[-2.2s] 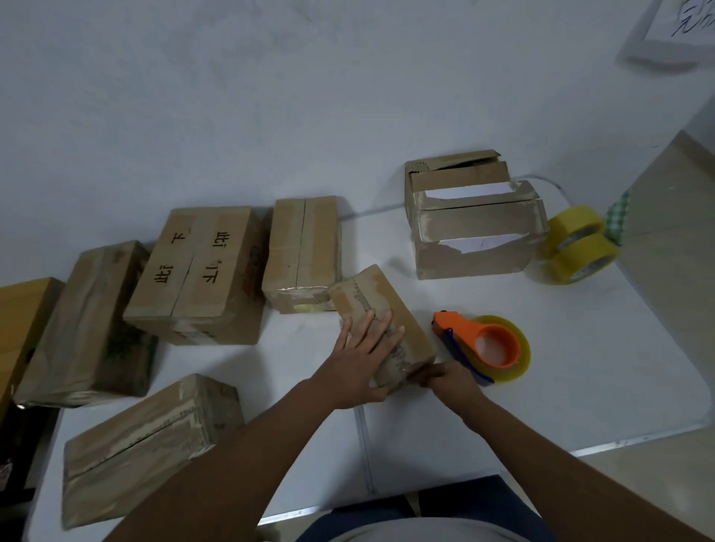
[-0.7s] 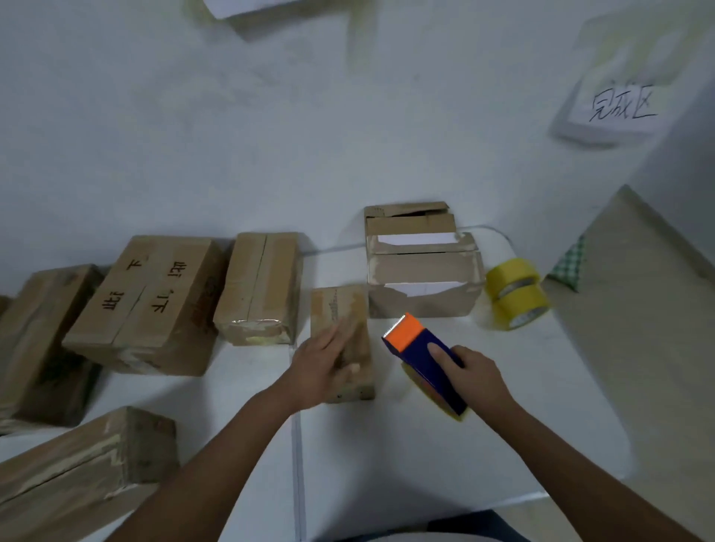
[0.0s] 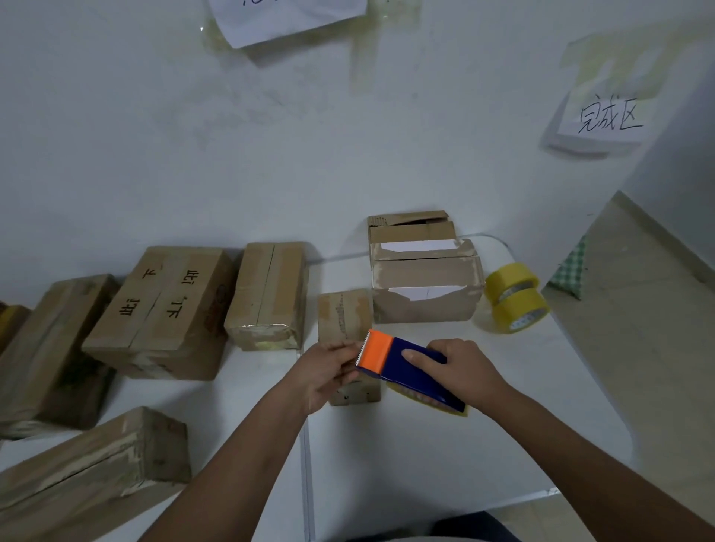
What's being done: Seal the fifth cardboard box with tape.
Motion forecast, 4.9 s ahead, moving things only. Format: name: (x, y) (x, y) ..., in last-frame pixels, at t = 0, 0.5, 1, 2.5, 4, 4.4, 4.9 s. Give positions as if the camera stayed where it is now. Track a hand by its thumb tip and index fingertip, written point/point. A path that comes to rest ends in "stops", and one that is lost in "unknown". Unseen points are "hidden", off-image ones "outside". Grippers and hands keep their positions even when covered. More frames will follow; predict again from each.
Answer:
orange and blue tape dispenser: (411, 370) (401, 378) (426, 374) (416, 384) (414, 386) (430, 385) (442, 382)
left hand: (364, 344)/(370, 346) (337, 355)/(346, 360) (302, 370)/(304, 372) (318, 368)/(301, 373) (367, 349)/(372, 325) (367, 352)/(371, 328) (374, 359)/(372, 366)
right hand: (407, 346)/(417, 356) (386, 349)/(406, 362) (400, 349)/(432, 363) (391, 360)/(424, 373) (392, 362)/(428, 379) (411, 364)/(442, 379) (431, 368)/(449, 368)

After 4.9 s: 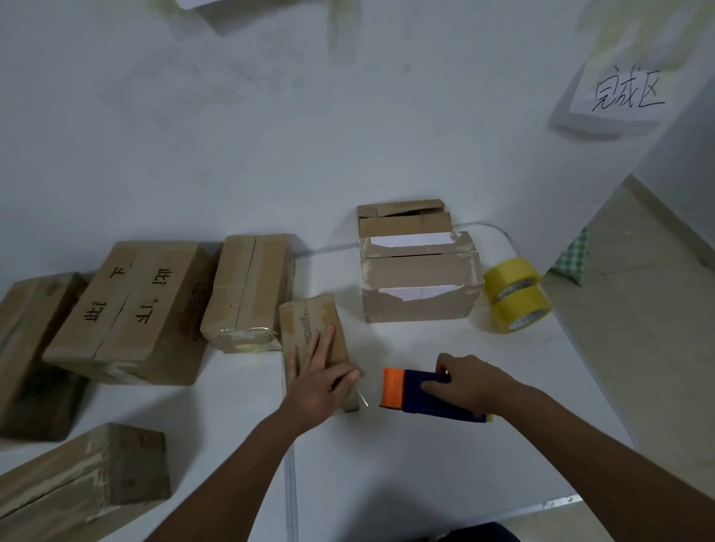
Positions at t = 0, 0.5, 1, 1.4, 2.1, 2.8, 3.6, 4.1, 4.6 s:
orange and blue tape dispenser: (433, 396) (411, 389) (428, 360) (429, 373) stops
left hand: (359, 371)/(359, 374) (363, 376)/(360, 379) (361, 379)/(360, 382) (359, 383)/(360, 386) (346, 408)/(344, 355) (356, 409)/(342, 361) (353, 410)/(344, 359) (345, 426)/(345, 362) (257, 388)/(268, 379)
right hand: (421, 380)/(441, 378) (398, 373)/(419, 372) (424, 370)/(433, 360) (370, 390)/(364, 386) (379, 390)/(378, 398) (374, 384)/(375, 397) (362, 395)/(356, 382) (344, 410)/(351, 382) (311, 403)/(304, 369)

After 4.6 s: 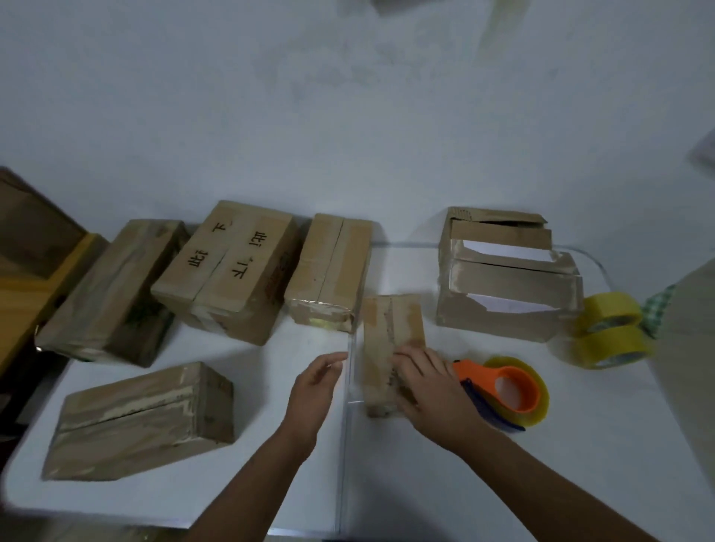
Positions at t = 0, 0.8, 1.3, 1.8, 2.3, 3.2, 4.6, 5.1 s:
small narrow cardboard box: (393, 352) (395, 369) (396, 371) (398, 369) (398, 370) (386, 420) (404, 356) (415, 345)
orange and blue tape dispenser: (502, 391) (502, 391) (502, 391) (502, 391) (502, 391) (502, 391) (496, 382) (494, 371)
left hand: (340, 363)/(349, 356) (348, 415)/(355, 415) (357, 403)/(363, 408) (348, 401)/(356, 398) (366, 414)/(373, 392) (344, 430)/(370, 376) (391, 405)/(408, 375) (410, 344)/(415, 346)
right hand: (391, 390)/(387, 355) (365, 417)/(385, 374) (367, 421)/(382, 372) (369, 420)/(383, 372) (367, 428)/(384, 374) (408, 383)/(408, 350) (482, 393)/(496, 396) (504, 348)/(506, 371)

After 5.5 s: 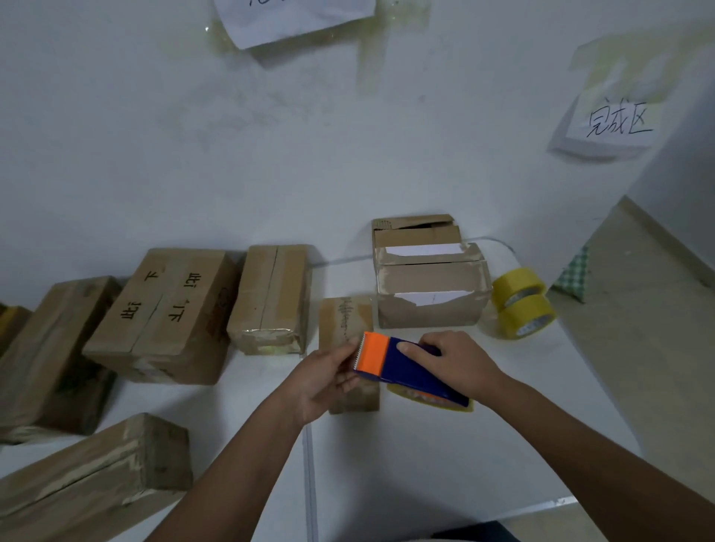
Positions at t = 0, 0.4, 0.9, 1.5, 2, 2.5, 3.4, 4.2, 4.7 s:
orange and blue tape dispenser: (411, 369) (405, 373) (432, 382) (435, 377) (444, 379) (424, 390) (421, 393) (436, 393) (465, 393)
left hand: (358, 339)/(366, 350) (344, 356)/(358, 358) (296, 373)/(303, 376) (300, 376)/(305, 377) (297, 380)/(297, 386) (317, 379)/(291, 378) (265, 382)/(264, 361) (365, 372)/(375, 349) (366, 373)/(377, 350)
right hand: (400, 342)/(411, 354) (385, 349)/(402, 356) (404, 360)/(429, 370) (407, 354)/(438, 369) (414, 356)/(448, 371) (397, 370)/(431, 384) (398, 372)/(435, 386) (415, 372)/(449, 385) (443, 371)/(478, 387)

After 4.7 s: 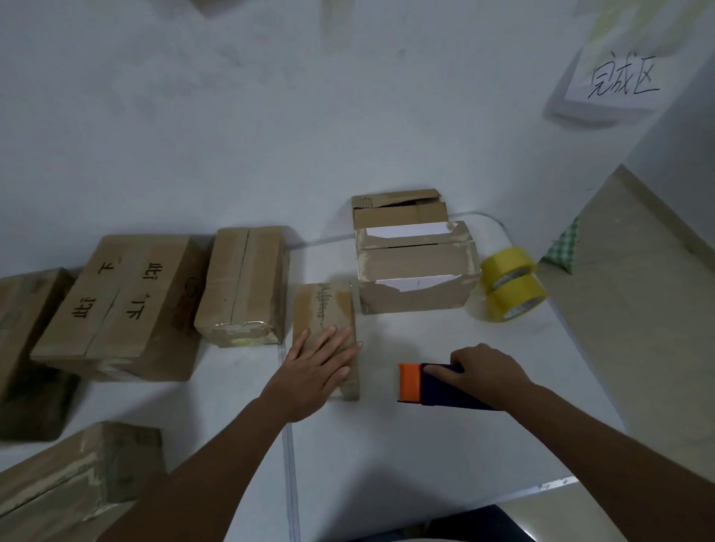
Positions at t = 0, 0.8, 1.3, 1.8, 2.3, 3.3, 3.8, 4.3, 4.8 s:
small narrow cardboard box: (325, 340) (313, 341) (313, 355) (310, 357) (312, 359) (311, 358) (306, 360) (312, 372) (304, 375)
orange and blue tape dispenser: (449, 386) (434, 362) (429, 354) stops
left hand: (344, 368)/(356, 342) (345, 374)/(353, 358) (342, 392)/(353, 375) (337, 387)/(345, 354) (346, 408)/(340, 361) (345, 403)/(335, 358) (342, 401)/(334, 356) (264, 363)/(271, 346) (246, 431)/(274, 433)
right hand: (426, 364)/(463, 379) (417, 341)/(434, 347) (405, 367)/(395, 347) (380, 381)/(382, 391) (382, 379)/(385, 389) (348, 372)/(351, 379) (338, 375)/(337, 357) (338, 389)/(345, 368) (286, 438)/(286, 384)

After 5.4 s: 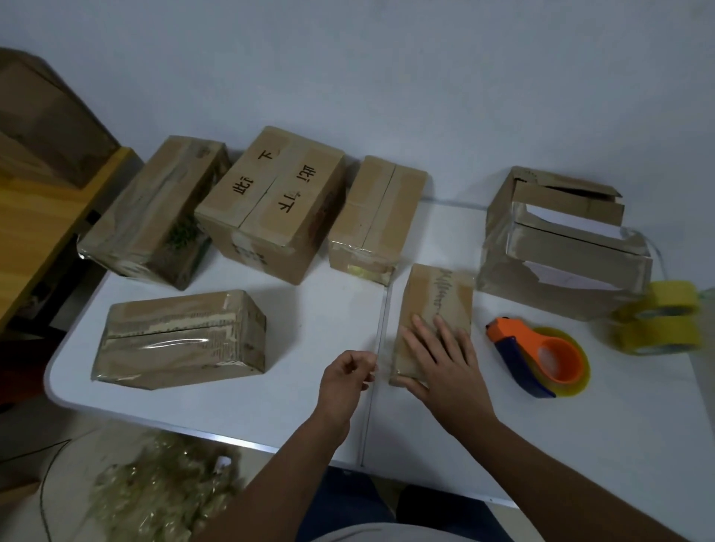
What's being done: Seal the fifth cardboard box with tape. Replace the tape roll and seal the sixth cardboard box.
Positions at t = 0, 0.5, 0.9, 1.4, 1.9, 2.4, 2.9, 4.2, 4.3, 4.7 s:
small narrow cardboard box: (433, 326) (436, 327) (435, 327) (435, 328) (398, 329) (327, 309) (316, 306) stops
orange and blue tape dispenser: (541, 356) (541, 356) (541, 356) (541, 356) (541, 356) (541, 356) (538, 352) (618, 281) (592, 292) (532, 313)
cardboard box with torn white label: (567, 264) (567, 264) (567, 264) (567, 264) (567, 264) (567, 264) (567, 264) (534, 314) (516, 326) (498, 355)
left hand: (369, 356)/(375, 361) (392, 352)/(392, 351) (395, 359)/(406, 348) (398, 379)/(406, 338) (404, 328)/(391, 286) (354, 322)/(338, 276) (423, 320)/(429, 289) (470, 314)/(519, 276) (443, 336)/(494, 293) (462, 366)/(471, 317)
right hand: (401, 376)/(409, 332) (406, 386)/(411, 333) (412, 390)/(411, 330) (407, 394)/(409, 331) (430, 326)/(416, 327) (410, 315)/(401, 325) (525, 361)/(547, 358) (676, 234)/(651, 283) (638, 242)/(619, 292) (556, 264)/(554, 311)

